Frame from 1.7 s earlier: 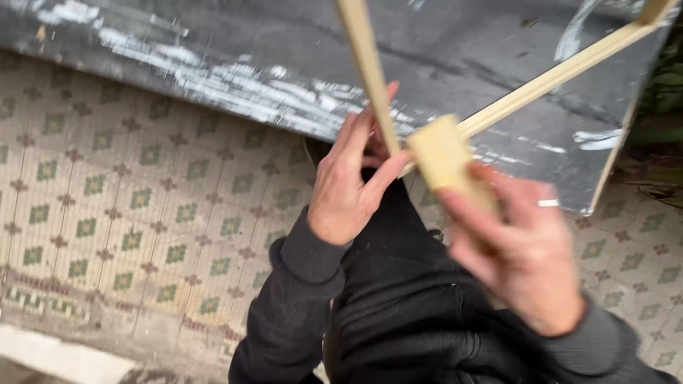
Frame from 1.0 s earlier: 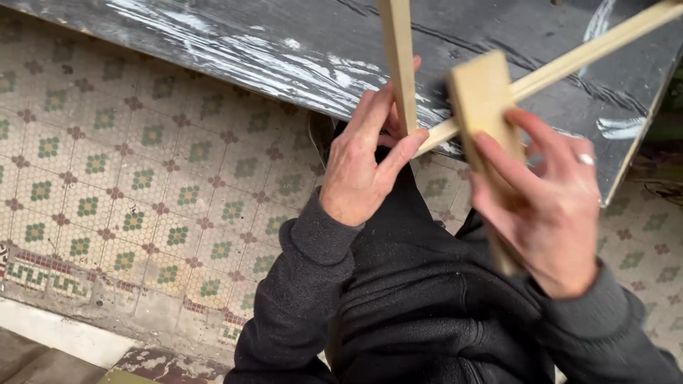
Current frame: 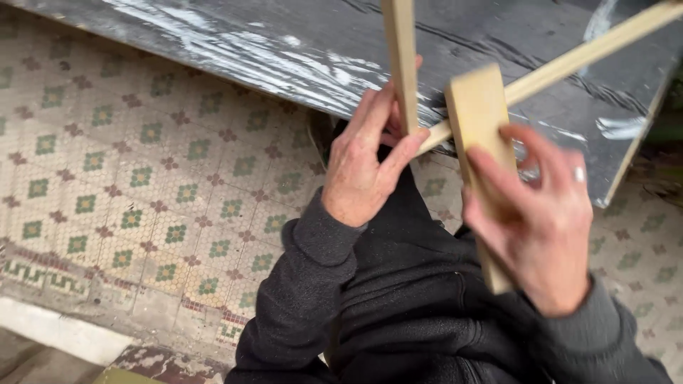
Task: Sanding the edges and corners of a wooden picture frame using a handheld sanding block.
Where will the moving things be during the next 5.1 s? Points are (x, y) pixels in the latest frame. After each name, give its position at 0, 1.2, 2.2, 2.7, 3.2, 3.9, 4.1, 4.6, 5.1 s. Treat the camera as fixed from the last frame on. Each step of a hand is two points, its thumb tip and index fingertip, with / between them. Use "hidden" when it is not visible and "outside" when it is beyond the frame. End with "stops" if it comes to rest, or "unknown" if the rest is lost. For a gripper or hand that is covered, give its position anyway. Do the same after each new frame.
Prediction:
thin wooden picture frame: (560, 67) outside outside outside outside outside outside outside outside
wooden sanding block: (489, 165) hidden (594, 62) (628, 65) (667, 68) (628, 41) (598, 98) (590, 48) (640, 58)
left hand: (427, 133)/(407, 64) (392, 147)/(355, 119) outside (666, 67)/outside (670, 65)/outside (647, 52)/outside (629, 54)/outside (623, 56)/(610, 3) (619, 74)/(605, 15)

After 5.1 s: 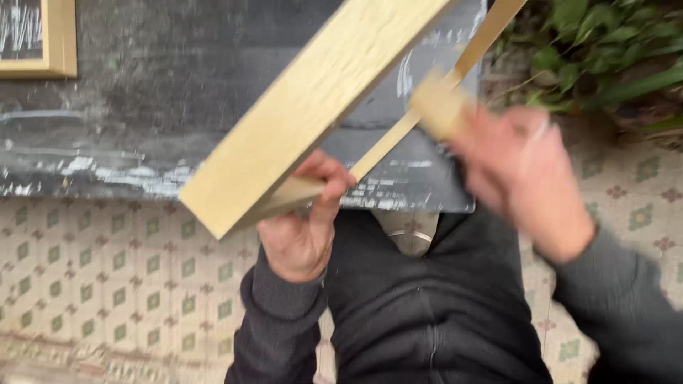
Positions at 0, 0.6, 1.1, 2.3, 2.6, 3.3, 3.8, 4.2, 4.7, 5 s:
thin wooden picture frame: (309, 101) (308, 102) (304, 78) (220, 99) (217, 99) (302, 131) (302, 135) (319, 142) (314, 139) (313, 146)
wooden sanding block: (445, 109) (444, 97) (418, 138) (458, 94) (462, 93) (443, 77) (420, 151) (424, 135) (401, 175) (413, 168)
left hand: (336, 187)/(313, 157) (336, 192)/(323, 164) (340, 180)/(326, 162) (254, 97)/(239, 90) (256, 99)/(244, 96) (261, 87)/(249, 87) (264, 78)/(245, 71) (266, 81)/(246, 68) (265, 81)/(249, 66) (272, 86)/(252, 62)
right hand: (456, 175)/(432, 147) (467, 161)/(437, 119) (456, 183)/(430, 140) (490, 149)/(468, 118) (490, 146)/(469, 116) (465, 154)/(443, 120) (441, 204)/(417, 172) (430, 189)/(414, 158) (410, 217)/(390, 186) (418, 204)/(402, 173)

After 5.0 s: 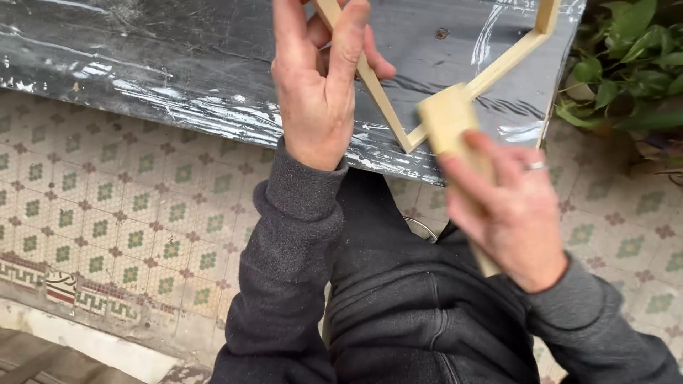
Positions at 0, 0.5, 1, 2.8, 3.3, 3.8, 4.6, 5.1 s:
thin wooden picture frame: (379, 96) (378, 82) outside (471, 102) (337, 103) outside (467, 110) (469, 118)
wooden sanding block: (461, 149) (456, 102) (469, 138) (528, 228) (582, 233) (647, 240) (405, 100) (382, 145)
left hand: (357, 15)/outside (351, 11)/(334, 7) (374, 3)/outside (416, 100)/(386, 49) (426, 143)/(408, 95) (370, 99)/(361, 6) (371, 186)/(355, 149) (359, 180)/(348, 151)
right hand: (455, 188)/(450, 152) (457, 167)/(451, 127) (465, 185)/(465, 136) (539, 237)/(555, 186) unknown

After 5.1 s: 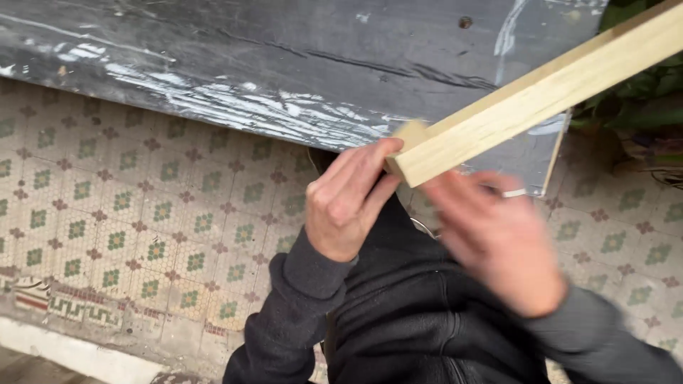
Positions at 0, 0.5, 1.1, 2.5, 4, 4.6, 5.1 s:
thin wooden picture frame: (539, 98) (532, 91) (536, 90) (542, 93) (534, 86) (509, 94) (509, 109)
wooden sanding block: (414, 133) (417, 108) (418, 109) (453, 106) (462, 85) (508, 48) (599, 32)
left hand: (397, 168)/(394, 134) (398, 169)/(392, 129) (397, 170)/(392, 132) (397, 167)/(395, 130) (400, 151)/(397, 130) (395, 157)/(392, 136) (384, 170)/(385, 146)
right hand: (450, 214)/(435, 175) (453, 197)/(438, 155) (452, 200)/(443, 157) (467, 202)/(449, 154) (514, 154)/(508, 114) (557, 132)/(549, 90) (596, 125)/(577, 78)

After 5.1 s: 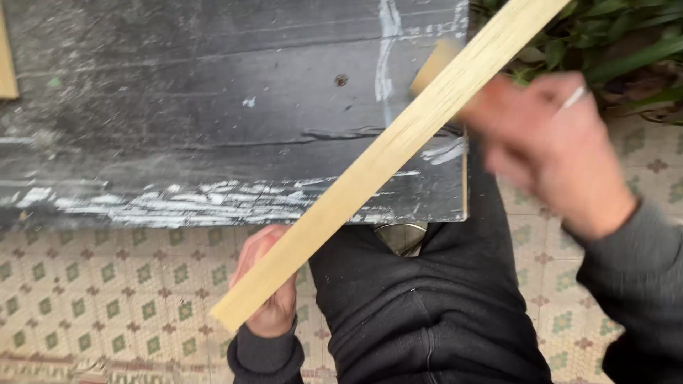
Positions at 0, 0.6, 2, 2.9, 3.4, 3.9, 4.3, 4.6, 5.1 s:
thin wooden picture frame: (390, 151) (380, 135) (363, 137) (287, 96) (211, 63) (213, 61) (226, 56) (211, 61) (215, 73)
wooden sanding block: (435, 66) (470, 87) (438, 117) (441, 103) (419, 95) (461, 37) (445, 101) (422, 75) (489, 37)
left hand: (286, 249)/(276, 232) (290, 246)/(273, 231) (285, 248)/(272, 232) (276, 229)/(262, 212) (255, 214)/(248, 196) stops
right hand: (469, 151)/(429, 118) (481, 139)/(447, 103) (476, 159)/(451, 123) (481, 161)/(459, 118) (482, 147)/(462, 108) (496, 123)/(474, 81) (479, 154)/(457, 116) (478, 128)/(457, 90) (500, 124)/(481, 87)

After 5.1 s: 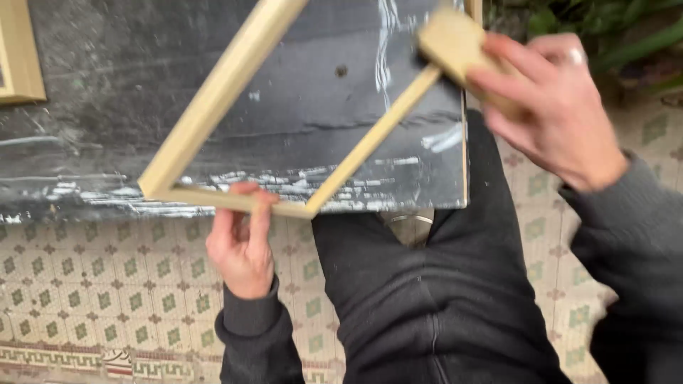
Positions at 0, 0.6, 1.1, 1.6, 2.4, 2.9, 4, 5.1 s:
thin wooden picture frame: (222, 91) (208, 115) (205, 186) (324, 200) (337, 186) (334, 191) (327, 188) (325, 186)
wooden sanding block: (464, 53) (422, 109) (341, 149) (377, 149) (317, 202) (351, 216) (351, 222) (327, 240)
right hand: (480, 132)/(458, 98) (419, 181)/(390, 147) (402, 195)/(369, 167) (406, 218)/(368, 187) (363, 243)/(332, 222) (359, 252)/(336, 230) (350, 247)/(334, 227) (344, 261)/(320, 238)

